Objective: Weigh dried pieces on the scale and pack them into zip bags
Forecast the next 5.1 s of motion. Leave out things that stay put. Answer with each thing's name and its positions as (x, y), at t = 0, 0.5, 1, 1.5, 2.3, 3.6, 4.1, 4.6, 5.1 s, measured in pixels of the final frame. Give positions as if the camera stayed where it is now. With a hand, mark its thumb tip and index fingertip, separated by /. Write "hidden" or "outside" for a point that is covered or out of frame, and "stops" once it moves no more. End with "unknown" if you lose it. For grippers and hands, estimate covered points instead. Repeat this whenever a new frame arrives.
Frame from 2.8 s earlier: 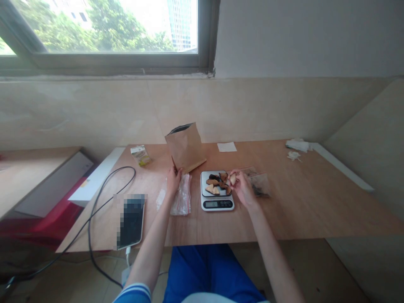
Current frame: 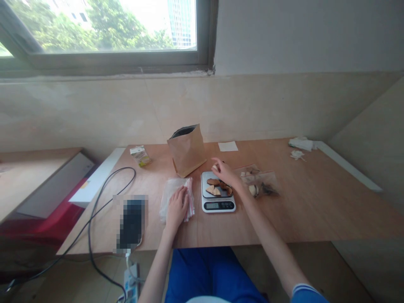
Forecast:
clear zip bag with red seal: (177, 199) (177, 199) (179, 196) (193, 189) (193, 185) (192, 188) stops
small pale dried slice: (214, 167) (208, 174) stops
tan dried slice with dark rim: (213, 191) (213, 191) (213, 191) (213, 191) (213, 191) (213, 191) (212, 181) (194, 196) (195, 196)
oval brown dried slice: (213, 182) (213, 182) (213, 182) (213, 182) (213, 182) (213, 182) (212, 182) (212, 182) (215, 174)
small dark brown dried piece: (229, 190) (229, 190) (229, 190) (227, 189) (226, 186) (197, 194) (198, 195) (198, 200) hidden
left hand: (187, 195)/(188, 188) (189, 196)/(185, 185) (180, 188)/(182, 178) (192, 188)/(198, 173) (178, 175)/(186, 170) (177, 181)/(185, 172) (178, 184)/(185, 173) (174, 189)/(181, 176) (176, 185)/(182, 174)
right hand: (213, 169)/(211, 160) (224, 169)/(220, 170) (230, 175)/(225, 176) (203, 181)/(201, 187) (228, 180)/(224, 180) (216, 195)/(211, 190) (218, 181)/(214, 177) (215, 180)/(211, 178) (216, 179)/(215, 171)

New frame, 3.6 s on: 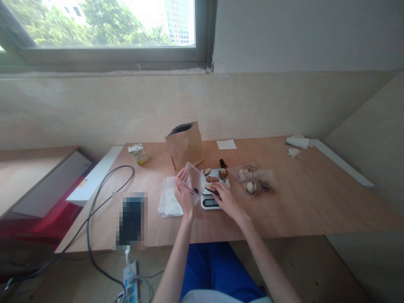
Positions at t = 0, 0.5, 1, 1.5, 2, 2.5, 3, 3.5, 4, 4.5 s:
clear zip bag with red seal: (191, 184) (192, 184) (193, 186) (194, 185) (193, 186) (193, 186) (193, 187) (196, 187) (197, 188) (207, 188)
small pale dried slice: (206, 172) (206, 172) (206, 172) (206, 172) (207, 171) (205, 164) (193, 183) (195, 183) hidden hidden
tan dried slice with dark rim: (211, 189) (211, 178) (193, 192) (194, 193) hidden hidden hidden hidden hidden hidden
oval brown dried slice: (212, 179) (211, 179) (211, 180) (214, 171) (191, 186) (191, 186) (192, 189) hidden hidden hidden
curved brown dried slice: (223, 174) hidden hidden hidden hidden hidden (222, 174) (212, 175) (201, 192) hidden
left hand: (176, 178)/(184, 170) (177, 181)/(184, 171) (173, 186)/(180, 173) (175, 182)/(181, 171) (178, 181)/(184, 171) (177, 182)/(183, 173) (177, 183)/(183, 172) (180, 184)/(185, 173) (178, 186)/(182, 174) (189, 181)/(188, 175)
right hand: (214, 193)/(209, 187) (217, 178)/(213, 174) (214, 177)/(209, 175) (214, 176)/(214, 168) (209, 167)/(202, 164) (205, 164)/(205, 160) (220, 175)/(217, 170) (207, 180)/(210, 171) (206, 202)/(211, 184) (226, 183)/(218, 184)

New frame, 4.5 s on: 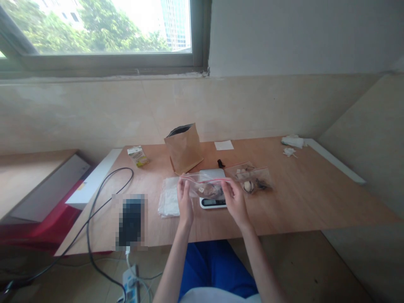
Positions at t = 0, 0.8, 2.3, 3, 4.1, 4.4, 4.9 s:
clear zip bag with red seal: (205, 187) (212, 193) (209, 196) (213, 195) (213, 196) stops
left hand: (188, 181)/(187, 175) (189, 183)/(192, 185) (186, 189)/(186, 189) (192, 188)/(192, 187) (197, 188)/(198, 189) (199, 190)/(200, 186) (202, 190)/(203, 190)
right hand: (223, 182)/(216, 183) (234, 179)/(228, 181) (226, 186)/(225, 186) (230, 187)/(230, 187) (227, 188)/(226, 188) (224, 190)/(223, 183) (224, 190)/(222, 190)

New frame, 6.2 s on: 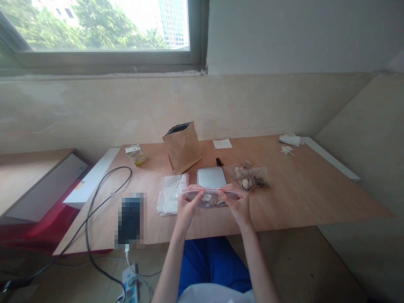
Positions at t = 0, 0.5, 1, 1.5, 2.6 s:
clear zip bag with red seal: (211, 199) (211, 199) (210, 200) (209, 199) (231, 202)
right hand: (219, 190)/(218, 193) (217, 193)/(212, 190) (213, 191)/(212, 194) (211, 190)/(209, 192) (255, 182)/(242, 194)

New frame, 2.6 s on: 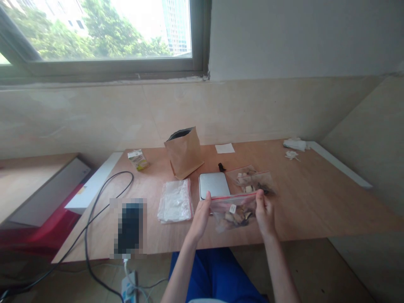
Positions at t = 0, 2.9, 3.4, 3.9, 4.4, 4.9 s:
brown paper pouch: (184, 153) (192, 171) (193, 170) stops
clear zip bag with red seal: (234, 212) (262, 198) stops
handful of dark dried pieces: hidden hidden (209, 175) (211, 181) (217, 185) (213, 188)
right hand: (259, 190)/(246, 202) (197, 178)/(190, 177) (206, 179)/(202, 176) (207, 181)/(203, 178) (218, 185)/(215, 184) (216, 191)/(211, 183)

